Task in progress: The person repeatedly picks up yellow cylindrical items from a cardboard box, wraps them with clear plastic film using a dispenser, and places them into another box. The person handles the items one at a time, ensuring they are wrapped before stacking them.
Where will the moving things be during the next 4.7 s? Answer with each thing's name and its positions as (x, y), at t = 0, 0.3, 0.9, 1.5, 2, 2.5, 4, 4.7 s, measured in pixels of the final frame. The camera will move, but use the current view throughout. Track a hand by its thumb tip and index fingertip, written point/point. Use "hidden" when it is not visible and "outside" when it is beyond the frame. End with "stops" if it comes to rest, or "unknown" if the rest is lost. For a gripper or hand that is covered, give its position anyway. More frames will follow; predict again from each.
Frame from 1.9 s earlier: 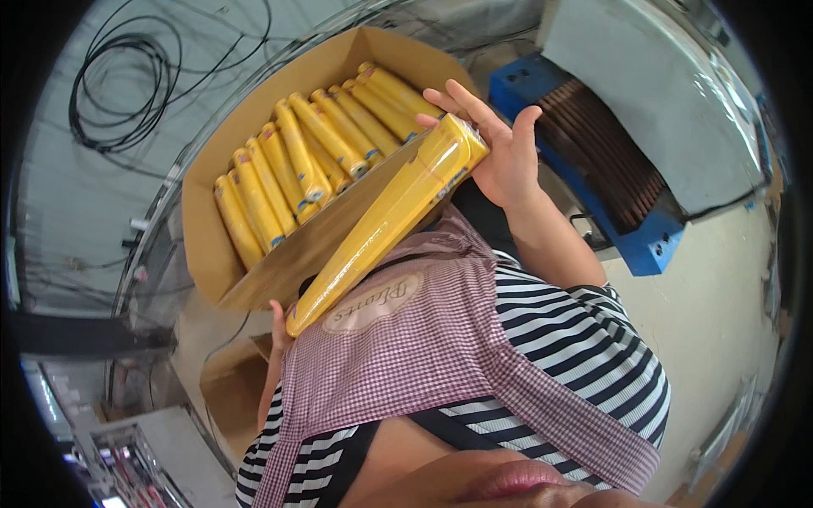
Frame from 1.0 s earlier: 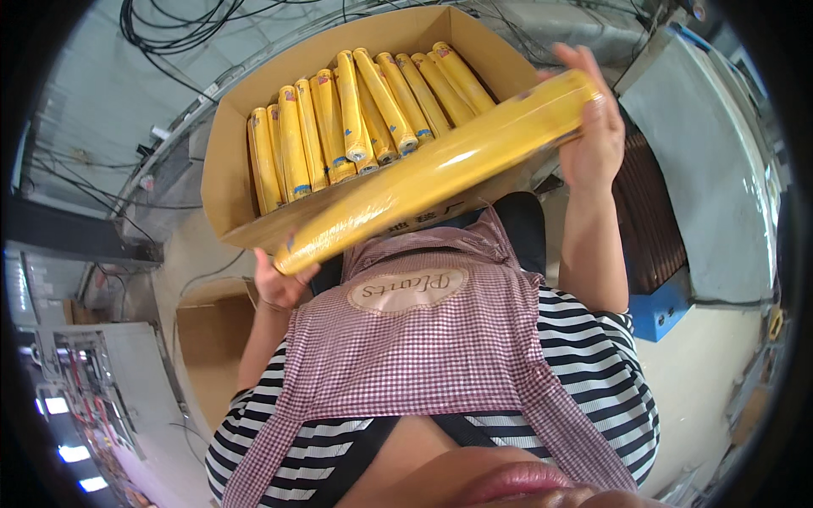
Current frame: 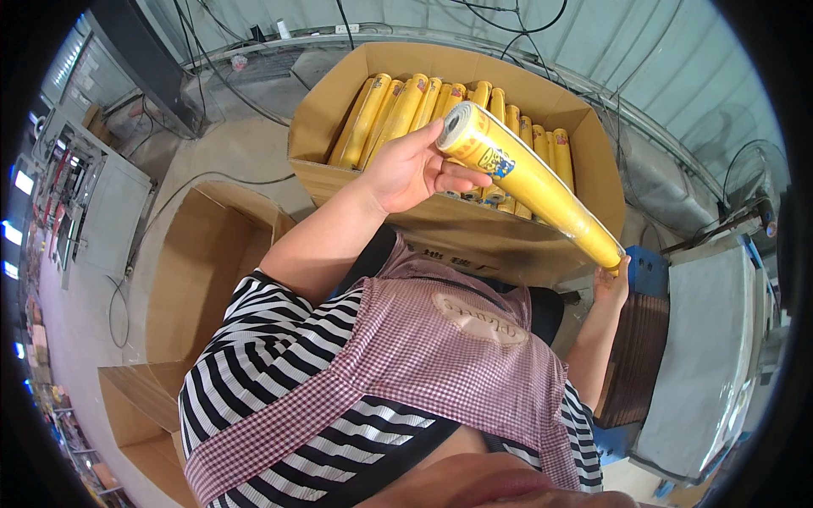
yellow wrapped roll: (540, 190) (544, 203) (477, 165) (359, 104) stops
yellow wrapped roll: hidden hidden hidden hidden hidden (642, 389) (568, 297) (504, 260)
left hand: (432, 115)/(477, 132) (433, 130)/(491, 151) (398, 247)/(439, 216) (392, 175)/(388, 150) (418, 212)/(418, 195) (412, 212)/(413, 189) (436, 240)/(452, 239) (346, 215)/(372, 236)
right hand: (629, 258)/(620, 255) (626, 257)/(616, 252) (559, 194)/(542, 153) (527, 288)/(525, 279) (528, 300)/(527, 296) (524, 298)/(525, 293) (650, 367)/(644, 316) (567, 304)/(611, 232)

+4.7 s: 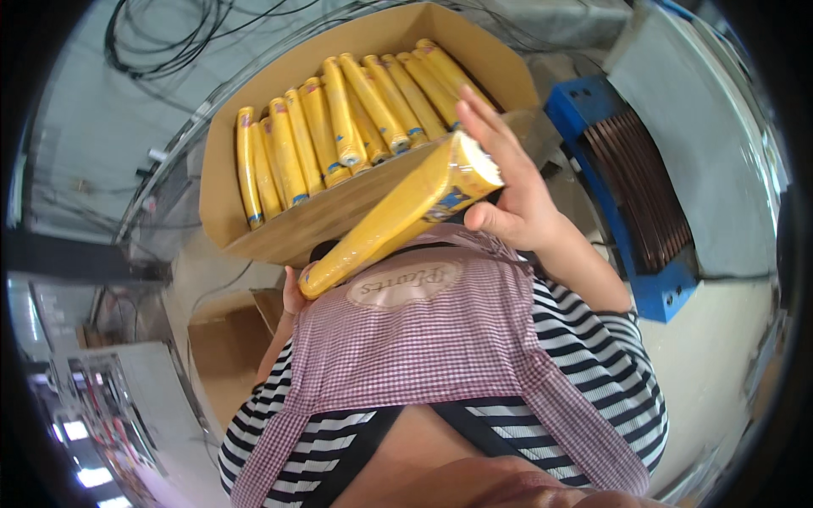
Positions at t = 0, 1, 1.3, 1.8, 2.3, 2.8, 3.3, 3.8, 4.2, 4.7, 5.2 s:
yellow wrapped roll: (396, 218) (245, 166) (253, 181) (260, 174) (270, 196) (259, 209) (253, 190) stops
left hand: (292, 261)/(328, 259) (238, 215)/(241, 212) (303, 219)/(291, 212) (290, 216)/(288, 223) (292, 261)/(280, 263) (285, 240)/(277, 242) (334, 266)/(328, 269) (461, 238)/(454, 230) (400, 268)/(396, 268) (400, 247)/(387, 251) (377, 230)/(360, 193)
right hand: (473, 221)/(475, 107) (415, 224)/(402, 198) (431, 221)/(421, 201) (451, 213)/(441, 195) (575, 278)/(578, 258) (576, 267)/(585, 251) (573, 283)/(577, 260) (560, 284)/(565, 260) (560, 275)/(565, 253) (553, 271)/(556, 250) (519, 211)/(520, 198)

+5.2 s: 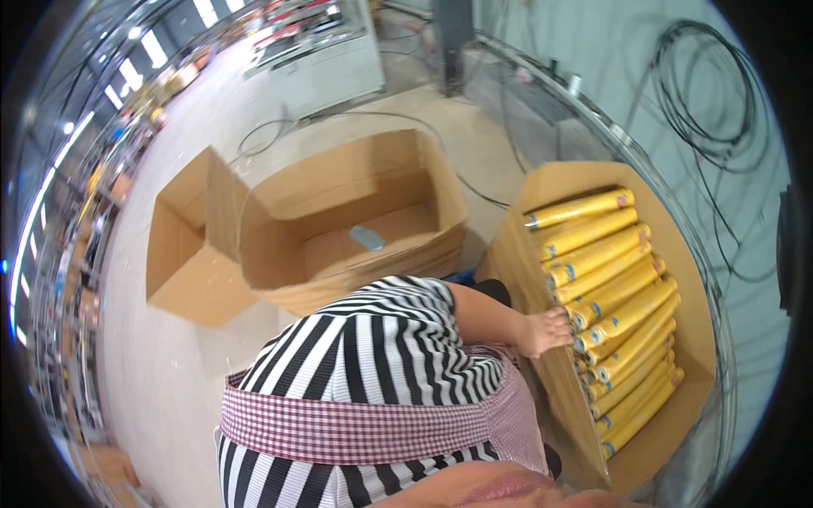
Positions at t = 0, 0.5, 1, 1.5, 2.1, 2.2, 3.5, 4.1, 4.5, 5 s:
left hand: (542, 353)/(575, 337) (552, 341)/(567, 333) (558, 362)/(569, 355) (568, 336)/(594, 328) (564, 343)/(593, 334) (564, 342)/(593, 334) (561, 343)/(590, 335) (563, 341)/(590, 333) (562, 339)/(590, 332) (572, 358)/(599, 350)
right hand: (544, 463)/(554, 461) (570, 407)/(575, 404) (555, 487)/(558, 484) (506, 494)/(509, 494) (531, 463)/(544, 467) (531, 463)/(543, 467) (531, 465)/(542, 469) (530, 466)/(542, 470) outside outside

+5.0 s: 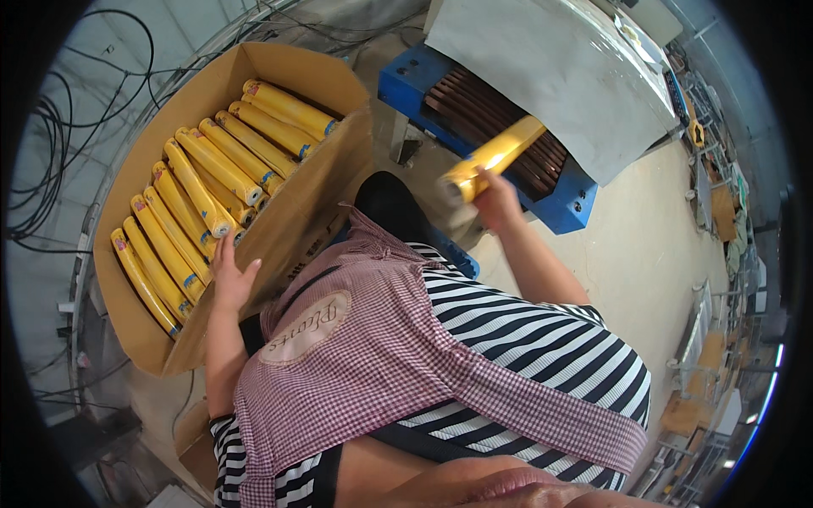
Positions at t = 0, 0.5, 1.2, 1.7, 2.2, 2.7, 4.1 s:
yellow wrapped roll: (495, 156) (381, 178) (308, 280) (210, 221) (158, 186) (232, 124) (236, 145)
yellow wrapped roll: hidden hidden (530, 142) (530, 142) (532, 150) (490, 146) (238, 224)
left hand: (256, 262)/(236, 234) (339, 251)/(343, 208) (208, 354)/(229, 344) (234, 372)/(251, 330) (195, 209)/(186, 206) (278, 139)/(250, 136) (114, 280)/(115, 265)
right hand: (480, 167)/(473, 168) (361, 248)/(349, 213) (389, 178)/(385, 171) (364, 127)/(365, 86) (516, 144)/(551, 141) (501, 194)/(502, 167) (394, 160)/(360, 140)

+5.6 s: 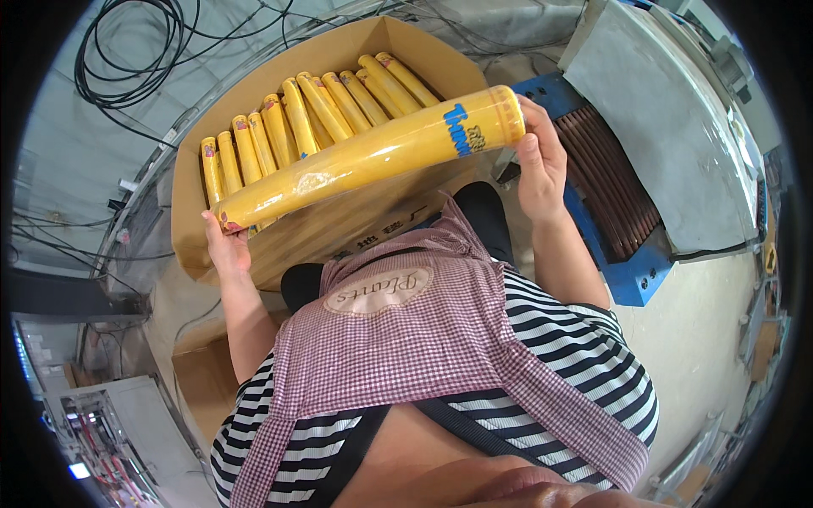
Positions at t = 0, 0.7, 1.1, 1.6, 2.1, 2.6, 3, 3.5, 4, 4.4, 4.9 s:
yellow wrapped roll: (368, 155) (392, 147) (397, 148) (422, 199) (371, 77) (383, 102) stops
left hand: (204, 214)/(221, 205) (225, 190)/(242, 186) (228, 175)/(250, 185) (312, 145)/(315, 148) (369, 165)/(352, 140) (321, 222)/(309, 204) stops
right hand: (526, 132)/(509, 112) (576, 114)/(554, 108) (553, 125)/(539, 123) (535, 235)/(524, 238) (494, 179)/(489, 184) (456, 212)/(449, 216) (457, 217)/(452, 222) stops

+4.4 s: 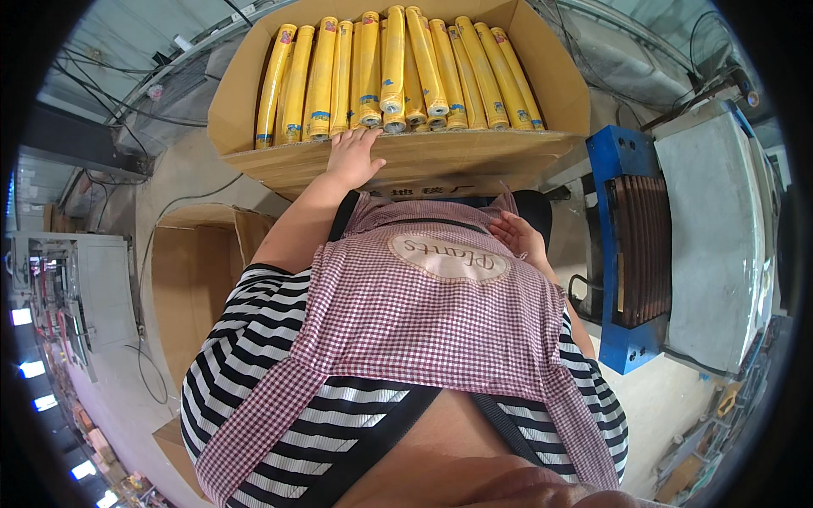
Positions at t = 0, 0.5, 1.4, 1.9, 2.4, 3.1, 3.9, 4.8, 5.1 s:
yellow wrapped roll: hidden hidden hidden hidden (662, 277) (647, 278) (612, 238) (461, 223) (441, 176)
left hand: (381, 160)/(378, 131) (381, 160)/(379, 130) (379, 159)/(378, 128) (378, 157)/(378, 126) (382, 156)/(381, 125) (372, 155)/(374, 123) (524, 250)/(577, 229) (276, 214)/(306, 169) (257, 239)/(282, 203)
right hand: (511, 213)/(504, 215) (510, 213)/(503, 215) (510, 212)/(503, 215) (508, 211)/(500, 215) (510, 212)/(500, 215) (654, 275)/(661, 289) (567, 225)/(563, 212) (599, 230)/(585, 220) (632, 267)/(615, 249)

